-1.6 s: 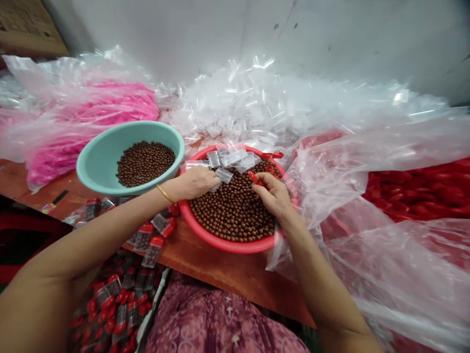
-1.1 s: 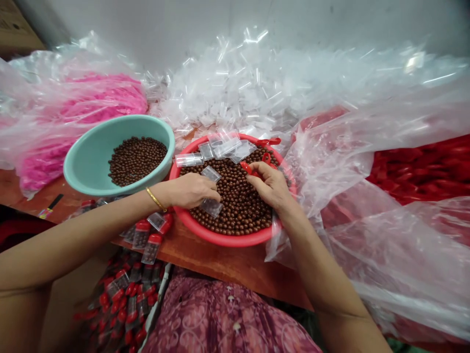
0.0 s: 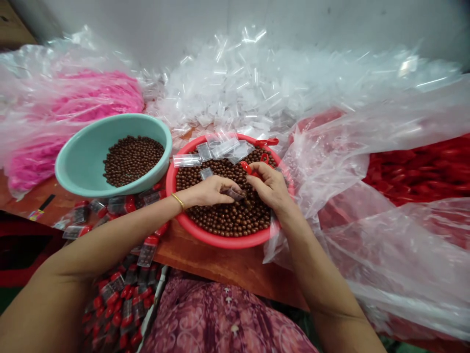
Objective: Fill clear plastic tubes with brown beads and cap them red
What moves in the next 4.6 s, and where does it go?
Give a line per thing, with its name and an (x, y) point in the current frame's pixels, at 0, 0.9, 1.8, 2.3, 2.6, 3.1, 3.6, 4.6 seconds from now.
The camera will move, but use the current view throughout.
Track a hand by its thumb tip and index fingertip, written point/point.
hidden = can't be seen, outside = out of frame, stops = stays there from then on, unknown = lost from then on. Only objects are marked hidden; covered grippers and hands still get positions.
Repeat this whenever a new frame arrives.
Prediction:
clear plastic tube: (233, 194) (210, 183) (209, 188) (206, 187) (203, 185) (205, 192) (218, 204) hidden
red cap: (247, 168) (234, 178) (229, 171) (205, 175) (207, 175) (211, 189) (222, 204) hidden
left hand: (230, 201)/(238, 197) (216, 194)/(217, 182) (217, 197)/(217, 190) (215, 196)/(216, 189) (213, 191)/(211, 188) (209, 202)/(208, 196) (220, 216)/(218, 206) (105, 258)/(114, 237)
right hand: (248, 177)/(245, 174) (233, 184)/(237, 190) (227, 180)/(224, 177) (213, 172)/(222, 173) (216, 183)/(210, 176) (216, 199)/(201, 191) (212, 168)/(197, 164) (253, 170)/(259, 166)

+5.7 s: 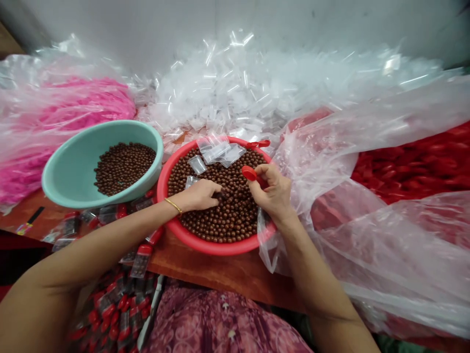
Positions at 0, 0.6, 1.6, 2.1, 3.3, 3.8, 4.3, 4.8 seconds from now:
clear plastic tube: (218, 196) (204, 196) (207, 201) (204, 206) (102, 277) hidden hidden hidden
red cap: (250, 174) (248, 167) (221, 185) (212, 199) (112, 268) hidden hidden hidden
clear plastic tube: (191, 182) (191, 182) (191, 182) (191, 182) (191, 182) (193, 196) (202, 200) (205, 198)
red cap: hidden hidden hidden (238, 187) (254, 181) (232, 176) (212, 193) (249, 147)
left hand: (217, 200)/(219, 202) (214, 206)/(214, 198) (216, 210)/(215, 204) (215, 214)/(215, 208) (109, 267)/(110, 266) (204, 205)/(185, 198) (199, 203)/(197, 202) (202, 201)/(201, 209)
right hand: (251, 180)/(252, 178) (253, 175)/(246, 178) (227, 192)/(216, 182) (220, 212)/(202, 196) (256, 183)/(259, 180) (226, 181)/(228, 178) (214, 198)/(209, 197) (247, 148)/(247, 159)

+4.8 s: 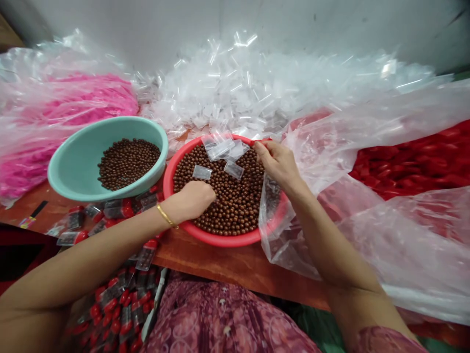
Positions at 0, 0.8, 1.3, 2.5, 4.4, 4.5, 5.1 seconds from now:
clear plastic tube: (208, 195) (215, 191) (214, 196) (202, 205) hidden hidden hidden
red cap: (255, 144) (260, 174) (226, 181) (223, 195) hidden hidden hidden
handful of red caps: hidden hidden hidden hidden (362, 170) (395, 169) (326, 140)
left hand: (208, 196)/(206, 204) (227, 202)/(228, 189) (226, 207)/(228, 195) (223, 209)/(216, 205) (144, 224)/(147, 220) (193, 186)/(186, 192) (207, 171)/(202, 168)
right hand: (254, 144)/(252, 156) (245, 175)/(246, 180) (233, 186)/(230, 180) (236, 212)/(217, 195) (346, 176)/(347, 177) (370, 171)/(370, 168) (296, 154)/(305, 143)

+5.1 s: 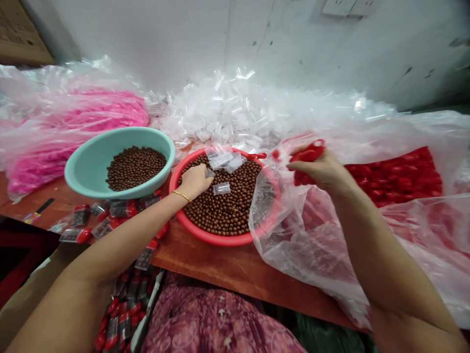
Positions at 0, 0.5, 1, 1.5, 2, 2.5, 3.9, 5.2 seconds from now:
clear plastic tube: (209, 175) (214, 182) (222, 191) (215, 193) (217, 195) (209, 197) (100, 288) hidden
red cap: hidden hidden (255, 180) (253, 181) (223, 186) (214, 193) (110, 279) hidden
clear plastic tube: (222, 188) (222, 188) hidden hidden hidden hidden (213, 196) (229, 191)
handful of red caps: (307, 154) (248, 161) (246, 167) stops
left hand: (209, 177)/(204, 175) (208, 198)/(212, 201) (225, 199)/(226, 190) (221, 202)/(222, 190) (220, 199)/(222, 195) (217, 207)/(215, 201) (105, 274)/(107, 271) (228, 199)/(231, 194)
right hand: (285, 165)/(292, 157) (248, 157)/(249, 160) (245, 169)/(245, 174) (239, 186)/(240, 186) (226, 191)/(223, 185) (222, 207)/(210, 193) (224, 194)/(224, 189) (255, 175)/(253, 169)

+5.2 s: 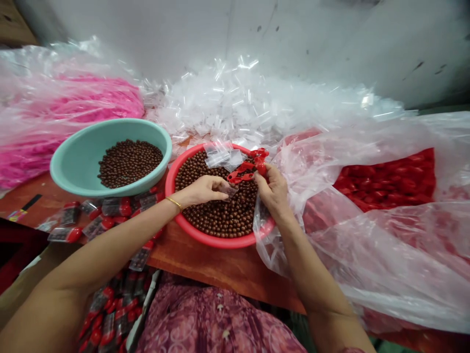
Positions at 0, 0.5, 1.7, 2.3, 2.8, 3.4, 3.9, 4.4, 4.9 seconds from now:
clear plastic tube: (228, 190) (216, 192) (223, 199) (220, 199) (220, 201) (226, 211) (220, 221) hidden hidden
red cap: (261, 169) (262, 176) (231, 188) (227, 190) (224, 197) (233, 210) (228, 222) hidden hidden
left hand: (227, 199)/(230, 194) (220, 204)/(223, 193) (228, 206)/(228, 198) (226, 203)/(223, 205) (226, 210)/(219, 207) (226, 219)/(224, 215) (223, 224)/(219, 218) unknown
right hand: (257, 174)/(254, 168) (245, 178)/(252, 183) (239, 192)/(249, 192) (239, 198)/(226, 187) (234, 205)/(219, 191) (241, 176)/(221, 173) (231, 174)/(207, 172) (244, 184)/(242, 182) (249, 186)/(247, 182)

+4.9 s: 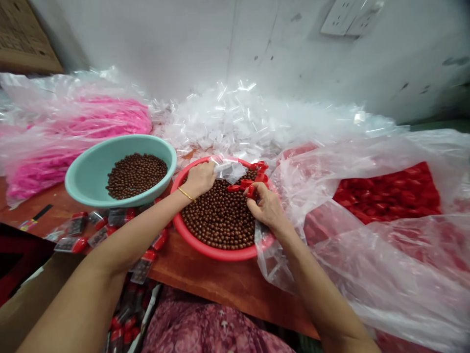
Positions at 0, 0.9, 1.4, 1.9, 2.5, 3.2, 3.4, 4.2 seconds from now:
clear plastic tube: (219, 170) (205, 198) (219, 199) (232, 200) (225, 210) (218, 203) (216, 203) (222, 216)
red cap: (250, 191) (231, 172) (246, 183) (245, 187) (245, 194) (226, 195) (222, 196) (227, 215)
left hand: (215, 176)/(212, 169) (202, 198)/(201, 197) (220, 212)/(218, 219) (234, 210)/(238, 199) (229, 219)/(227, 208) (223, 211)/(223, 206) (222, 209)/(221, 204) (225, 225)/(222, 221)
right hand: (250, 198)/(248, 193) (225, 179)/(227, 182) (247, 177)/(243, 182) unknown

